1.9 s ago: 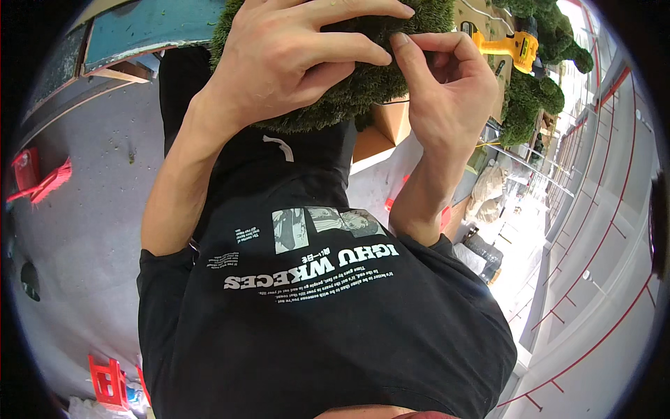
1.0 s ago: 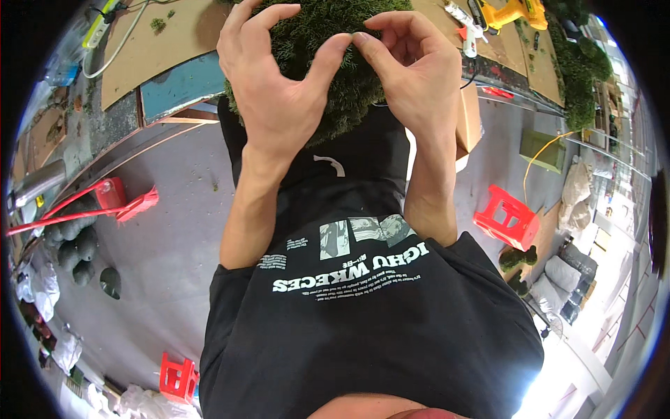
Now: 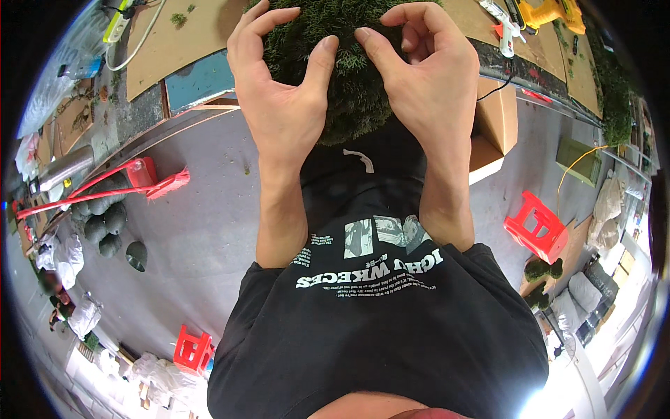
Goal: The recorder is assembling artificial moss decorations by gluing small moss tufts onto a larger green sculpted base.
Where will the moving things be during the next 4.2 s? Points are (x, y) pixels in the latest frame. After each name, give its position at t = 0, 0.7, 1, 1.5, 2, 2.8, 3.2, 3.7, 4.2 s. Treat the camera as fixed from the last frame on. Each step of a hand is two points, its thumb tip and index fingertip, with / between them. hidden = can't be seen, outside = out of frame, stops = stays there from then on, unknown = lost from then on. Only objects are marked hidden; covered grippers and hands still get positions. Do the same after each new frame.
large green moss sculpture: (345, 63) (332, 59) (320, 59) (362, 78) (408, 97) (410, 117) (414, 124) (421, 127) (410, 127)
left hand: (321, 41)/(288, 14) (321, 45)/(292, 19) (290, 44)/(257, 21) (223, 102)/(206, 93) (323, 93)/(316, 77) (344, 80)/(362, 50) (352, 74)/(363, 51) (345, 53)/(353, 48) (360, 56)/(364, 48)
right hand: (368, 29)/(394, 26) (353, 32)/(392, 21) (365, 38)/(400, 28) (484, 164)/(503, 129) (383, 100)/(386, 77) (436, 144)/(427, 128) (583, 222)/(583, 206) (385, 65)/(407, 90) (391, 60)/(407, 79)

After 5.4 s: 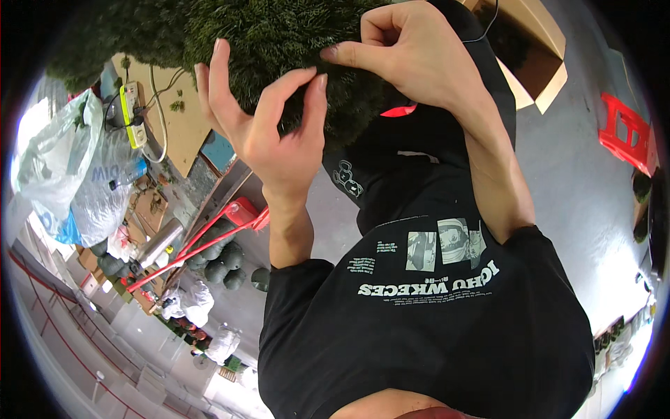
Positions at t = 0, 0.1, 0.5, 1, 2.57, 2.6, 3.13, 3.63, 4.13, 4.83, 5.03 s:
large green moss sculpture: (274, 47) (274, 29) outside (320, 30) outside outside outside outside outside (294, 53) (293, 52)
yellow cordless drill: hidden hidden hidden hidden hidden hidden hidden hidden hidden (447, 184) (442, 170)
left hand: (315, 78)/(307, 70) (320, 83)/(308, 72) (318, 88)/(302, 74) (302, 79)/(297, 66) (286, 71)/(312, 54) (285, 72)/(310, 56) (286, 82)/(308, 65) (285, 90)/(307, 71) (291, 75)/(316, 58) (285, 66)/(303, 49) (282, 68)/(304, 49)
right hand: (341, 53)/(392, 66) (342, 51)/(392, 61) (334, 70)/(390, 72) (336, 51)/(379, 54) (341, 74)/(364, 66) (346, 70)/(369, 64) unknown

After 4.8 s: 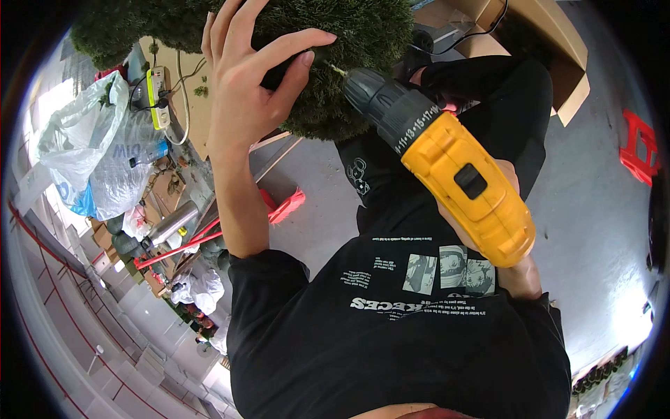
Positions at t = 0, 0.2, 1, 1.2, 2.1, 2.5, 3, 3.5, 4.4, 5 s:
yellow cordless drill: (452, 173) (448, 158) (443, 166) (443, 167) (435, 175) (435, 178) (443, 177) (436, 178) (440, 174) (431, 178)
right hand: (448, 188)/(449, 157) (441, 184)/(442, 153) (429, 196)/(441, 163) (429, 198)/(442, 167) (419, 206)/(436, 172) (417, 213)/(435, 175) (419, 196)/(434, 159) (415, 195)/(431, 156) (418, 209)/(440, 172) (412, 204)/(435, 167)

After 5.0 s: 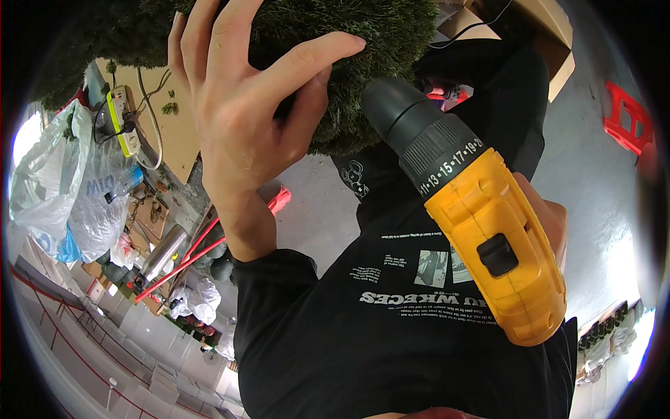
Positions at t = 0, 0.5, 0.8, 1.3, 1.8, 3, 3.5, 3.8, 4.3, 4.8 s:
large green moss sculpture: (296, 29) (291, 23) (291, 19) (286, 15) (283, 14) outside outside outside (248, 0) (274, 16)
yellow cordless drill: (482, 220) (461, 222) (459, 220) (436, 198) (472, 228) hidden hidden hidden hidden hidden
left hand: (299, 54)/(319, 40) (294, 55)/(318, 45) (294, 55)/(318, 41) (313, 54)/(363, 35) (300, 52)/(324, 39) (298, 85)/(331, 59) (295, 84)/(330, 54) (296, 76)/(336, 50) (298, 65)/(333, 43) (299, 58)/(326, 40)
right hand: (450, 234)/(475, 197) (443, 238)/(470, 201) (438, 240)/(468, 203) (432, 224)/(456, 190) (455, 249)/(470, 218) unknown

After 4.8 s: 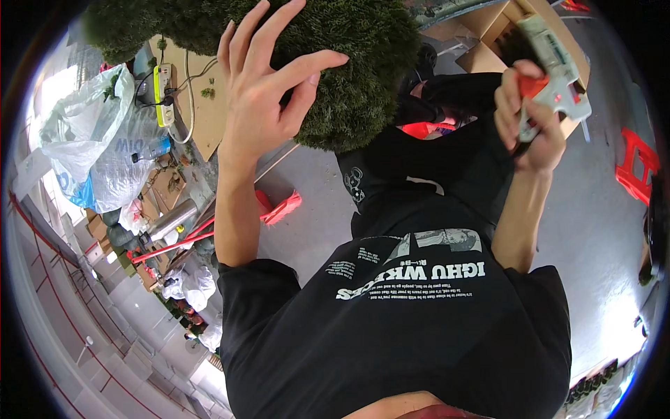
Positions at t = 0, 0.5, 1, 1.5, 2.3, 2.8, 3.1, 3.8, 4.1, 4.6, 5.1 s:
large green moss sculpture: (293, 37) (301, 43) (301, 45) hidden hidden (303, 51) (305, 49) (293, 28) (275, 7) (277, 0) (279, 0)
white hot glue gun: (553, 79) (403, 151) (384, 141) (382, 140) (382, 140) (382, 140) (382, 141) (444, 133) hidden hidden hidden
right hand: (533, 100)/(508, 59) (401, 175)/(401, 150) (388, 166)/(395, 137) (385, 161)/(395, 133) (392, 155)/(395, 132) (392, 156)/(396, 133) (391, 157)/(396, 134) (419, 158)/(422, 148) outside/(488, 11) outside outside

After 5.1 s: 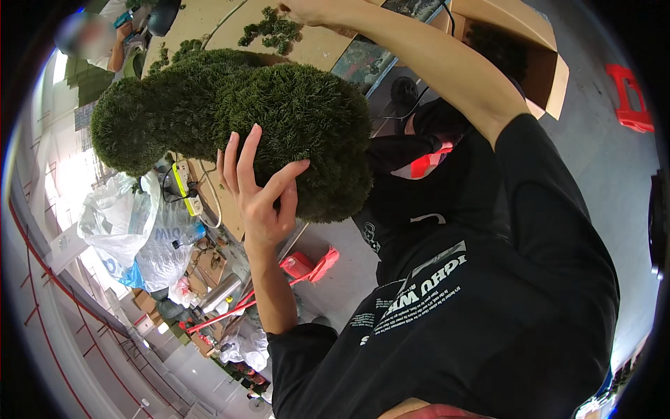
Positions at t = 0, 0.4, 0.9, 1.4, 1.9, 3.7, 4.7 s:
large green moss sculpture: (246, 117) (248, 120) (247, 131) (247, 133) hidden (296, 174) (309, 178)
small green moss tuft: (285, 13) (354, 52) (372, 109) (362, 121) (367, 102) (325, 159) hidden
right hand: (298, 13)/(291, 9) (348, 50)/(336, 45) (366, 120)/(354, 96) (365, 128)/(345, 103) (377, 109)/(355, 86) (325, 168)/(331, 162) (325, 166)/(333, 160)

